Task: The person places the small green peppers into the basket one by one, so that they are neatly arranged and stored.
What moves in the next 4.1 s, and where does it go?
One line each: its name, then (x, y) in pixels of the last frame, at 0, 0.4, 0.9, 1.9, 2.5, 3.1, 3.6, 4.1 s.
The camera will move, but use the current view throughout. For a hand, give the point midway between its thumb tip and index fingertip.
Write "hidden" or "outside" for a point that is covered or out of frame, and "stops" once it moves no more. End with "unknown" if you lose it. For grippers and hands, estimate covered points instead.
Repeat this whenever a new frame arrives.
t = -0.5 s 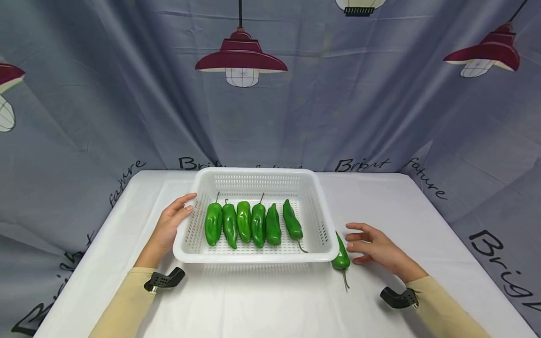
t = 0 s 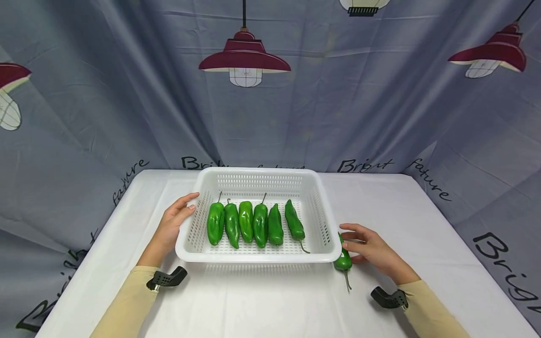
small green pepper: (343, 255) (343, 255) (344, 254) (352, 208) (326, 194) (305, 199) (301, 206) (299, 212)
right hand: (347, 236) (338, 238) (337, 240) (356, 198) (330, 183) (306, 189) (301, 196) (298, 202)

